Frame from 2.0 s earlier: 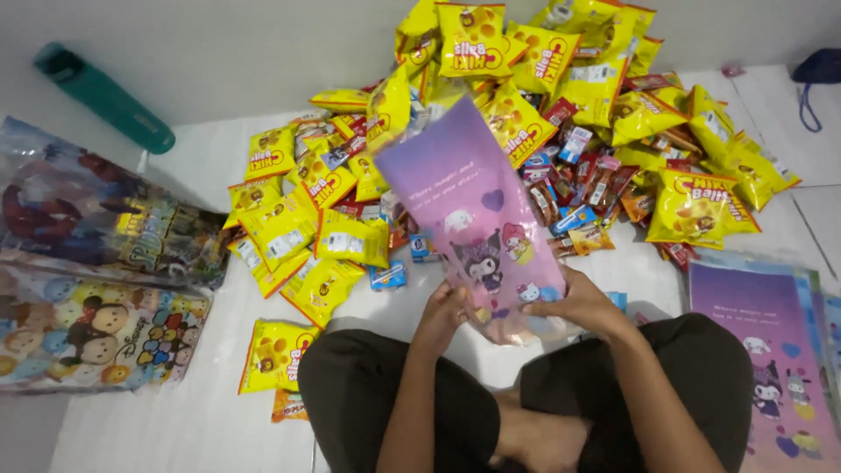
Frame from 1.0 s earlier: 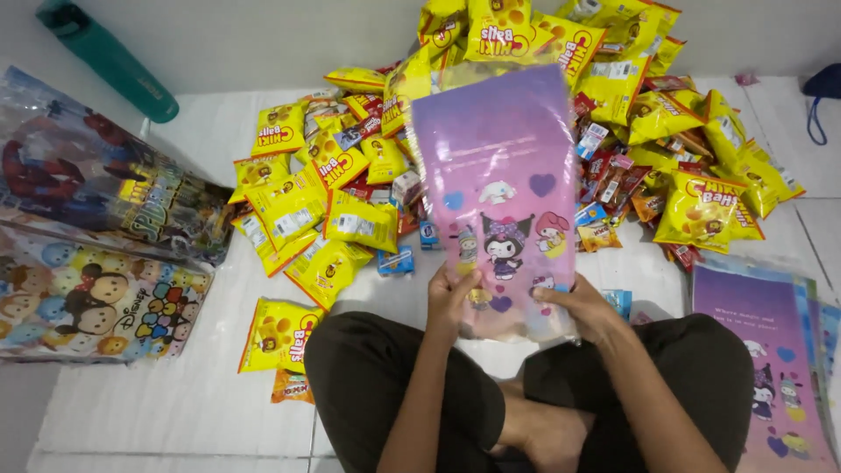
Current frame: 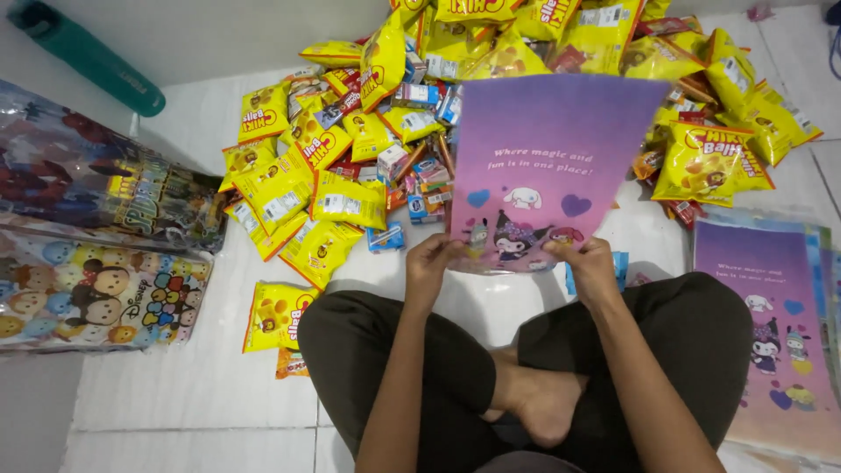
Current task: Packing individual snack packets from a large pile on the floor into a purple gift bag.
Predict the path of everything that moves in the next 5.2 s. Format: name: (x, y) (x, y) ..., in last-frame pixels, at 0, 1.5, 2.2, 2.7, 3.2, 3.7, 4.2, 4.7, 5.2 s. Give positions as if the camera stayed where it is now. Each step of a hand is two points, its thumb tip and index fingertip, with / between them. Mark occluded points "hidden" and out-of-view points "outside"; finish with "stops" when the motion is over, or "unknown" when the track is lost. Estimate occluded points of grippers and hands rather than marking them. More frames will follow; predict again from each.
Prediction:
purple cartoon gift bag: (539, 177) (516, 208) (513, 231) (526, 268) (525, 274) (529, 260) (545, 240) (530, 277) (524, 177)
left hand: (461, 240)/(465, 237) (447, 255)/(448, 253) (473, 203)/(460, 193) (469, 199)/(478, 202) (473, 244)/(481, 252) (524, 238)/(500, 205) (488, 252)/(485, 238) (459, 314)/(474, 266) (447, 186)/(467, 158)
right hand: (542, 244)/(550, 242) (540, 240)/(541, 250) (567, 194)/(574, 187) (602, 189)/(587, 174) (580, 168)/(580, 187) (583, 229)/(546, 184) (602, 241)/(560, 176) (619, 308)/(579, 244) (596, 183)/(545, 119)

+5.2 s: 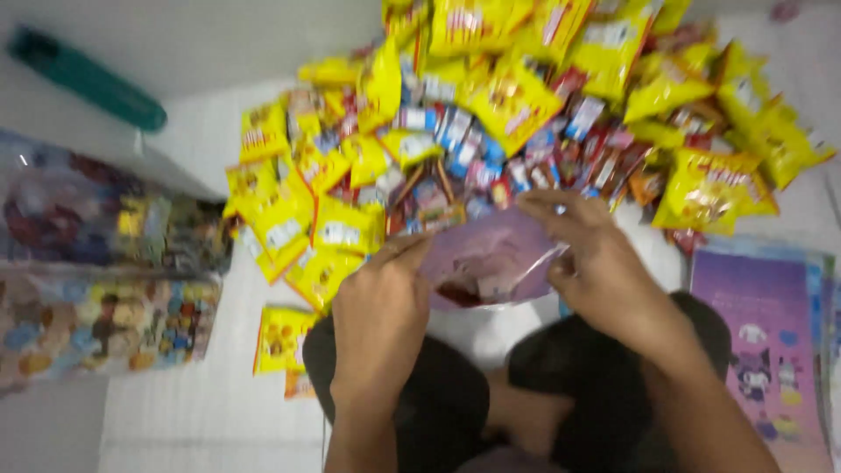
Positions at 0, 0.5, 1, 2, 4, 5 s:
purple cartoon gift bag: (491, 260) (477, 311) (483, 316) (465, 310) (501, 264) (485, 295)
yellow Chiki Balls packet: (285, 342) (285, 342) (285, 342) (285, 342) (293, 321) (460, 273)
left hand: (415, 273)/(437, 239) (406, 292)/(427, 247) (421, 297)/(442, 250) (412, 281)/(429, 249) (259, 330)/(261, 340) (384, 274)/(379, 267)
right hand: (562, 263)/(513, 202) (643, 188)/(645, 167) (492, 258)/(490, 240) (470, 313)/(457, 270) (564, 239)/(569, 234) (578, 263)/(597, 229)

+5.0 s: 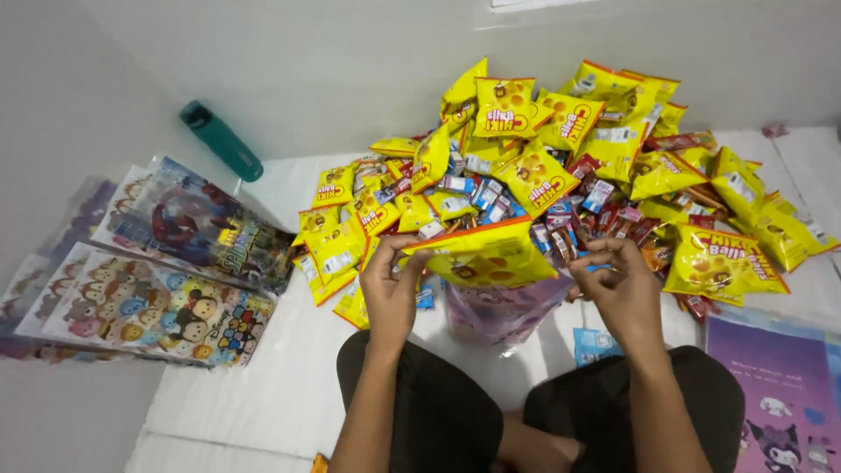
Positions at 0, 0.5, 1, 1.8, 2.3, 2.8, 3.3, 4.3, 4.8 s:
purple cartoon gift bag: (503, 305) (508, 302) (531, 281) (259, 251) (223, 309) stops
purple cartoon gift bag: (773, 407) (773, 407) (773, 407) (773, 407) (773, 407) (773, 407) (773, 407) (773, 407) outside
yellow Chiki Balls packet: (484, 255) (507, 298) hidden hidden hidden hidden hidden hidden hidden
small orange snack packet: (319, 464) (319, 464) (319, 464) (319, 464) (319, 464) (329, 425) (484, 240) stops
left hand: (431, 250)/(429, 245) (457, 287)/(445, 247) (461, 291)/(464, 295) (188, 277)/(213, 273) (188, 387)/(184, 386) (311, 408)/(299, 409) (350, 269)/(349, 250) (529, 334)/(527, 328) (530, 330)/(525, 328)
right hand: (575, 273)/(589, 249) (572, 267)/(586, 246) (600, 249)/(620, 234) (514, 331)/(519, 328) (480, 336)/(491, 335) (477, 333)/(484, 331) (548, 348)/(549, 340) (682, 326)/(711, 328) (713, 326)/(721, 341)

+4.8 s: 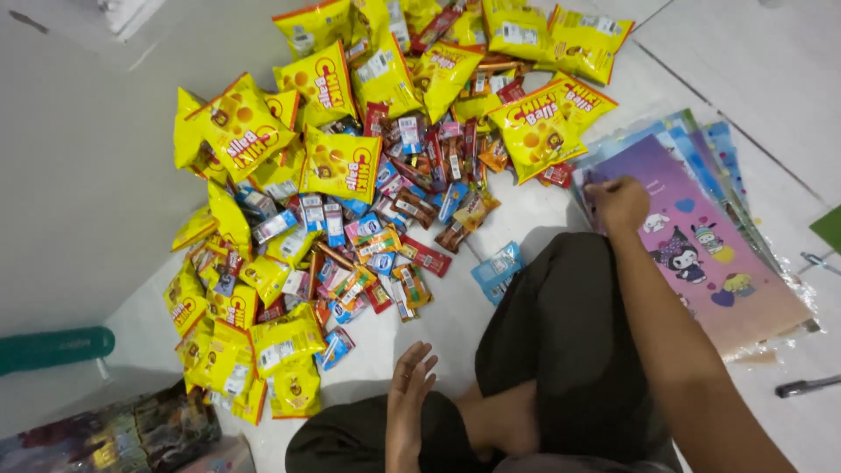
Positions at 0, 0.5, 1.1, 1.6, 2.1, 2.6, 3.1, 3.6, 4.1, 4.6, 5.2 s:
purple cartoon gift bag: (690, 243) (478, 169) (355, 358) (357, 316) (345, 326) (338, 331) (324, 335) (337, 326) (343, 321) (359, 312) (324, 340)
small pink and blue milk carton: hidden hidden hidden hidden hidden hidden hidden (338, 329) (374, 324) (380, 340) (387, 360)
left hand: (419, 356)/(422, 341) (374, 380)/(383, 362) (394, 350)/(360, 338) (371, 347)/(346, 339) (382, 368)/(385, 357) (374, 374)/(384, 353) (366, 370)/(350, 341) (334, 339)/(308, 345) (343, 344)/(339, 333) (387, 345)/(388, 347) (359, 371)/(362, 359)
right hand: (590, 183)/(603, 192) (501, 197)/(512, 158) (438, 350)/(426, 360) (458, 329)/(459, 322) (459, 319)/(466, 307) (439, 333)/(432, 311) (453, 318)/(426, 307) (442, 337)/(414, 320) (440, 334)/(414, 318) (441, 337)/(422, 321) (428, 274)/(424, 264)

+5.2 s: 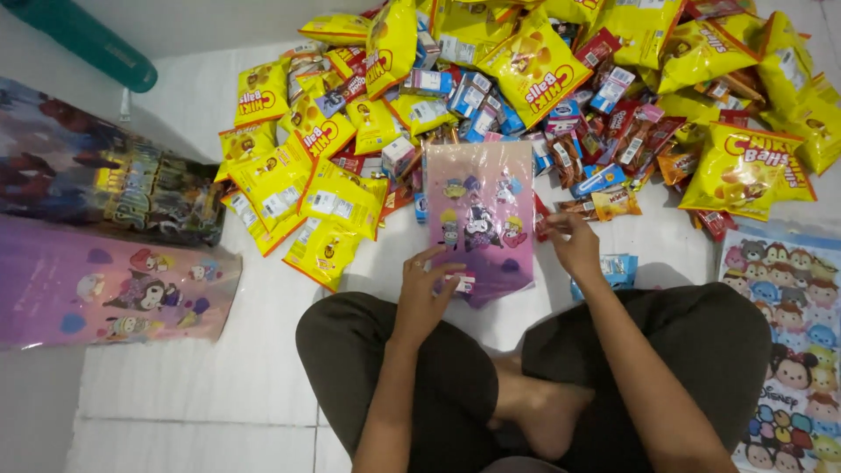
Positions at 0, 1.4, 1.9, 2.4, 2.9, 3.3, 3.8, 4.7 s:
red wafer packet: (543, 219) (496, 266) (499, 248) stops
brown chocolate snack packet: (577, 209) (577, 209) (594, 211) (588, 219) (511, 238) (509, 262) stops
left hand: (457, 275)/(466, 266) (439, 260)/(447, 253) (443, 262)/(450, 255) (444, 260)/(451, 252) (437, 262)/(444, 255) (434, 260)/(441, 253) (438, 253)/(445, 246) (405, 229)/(386, 213)
right hand: (544, 233)/(545, 222) (507, 257)/(505, 241) (569, 235)/(570, 212) (581, 229)/(588, 217) (491, 264)/(496, 258) (540, 241)/(528, 231) (610, 242)/(606, 231) (597, 240)/(594, 228)

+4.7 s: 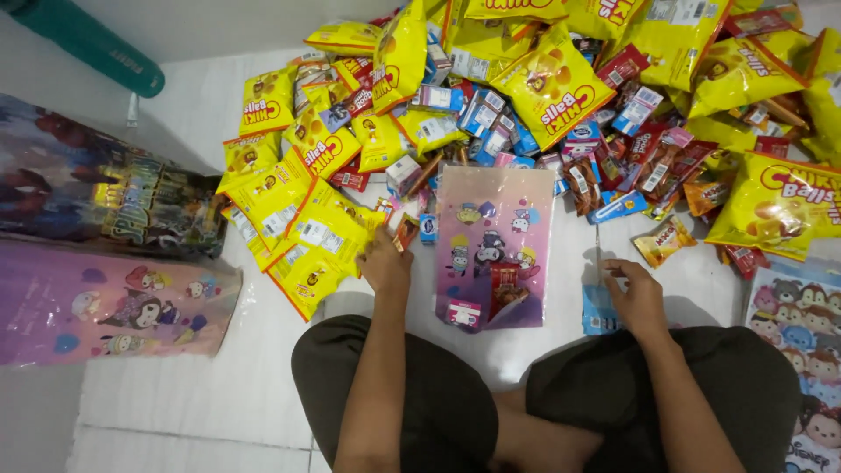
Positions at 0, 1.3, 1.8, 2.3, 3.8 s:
orange and green snack packet: (405, 233) (495, 308) stops
left hand: (406, 254)/(386, 237) (428, 285)/(442, 267) (410, 233)/(414, 212) (415, 202)/(413, 191) (482, 297)/(493, 288)
right hand: (607, 278)/(606, 265) (585, 293)/(581, 280) (579, 293)/(577, 282) (577, 293)/(572, 277) (580, 303)/(574, 294)

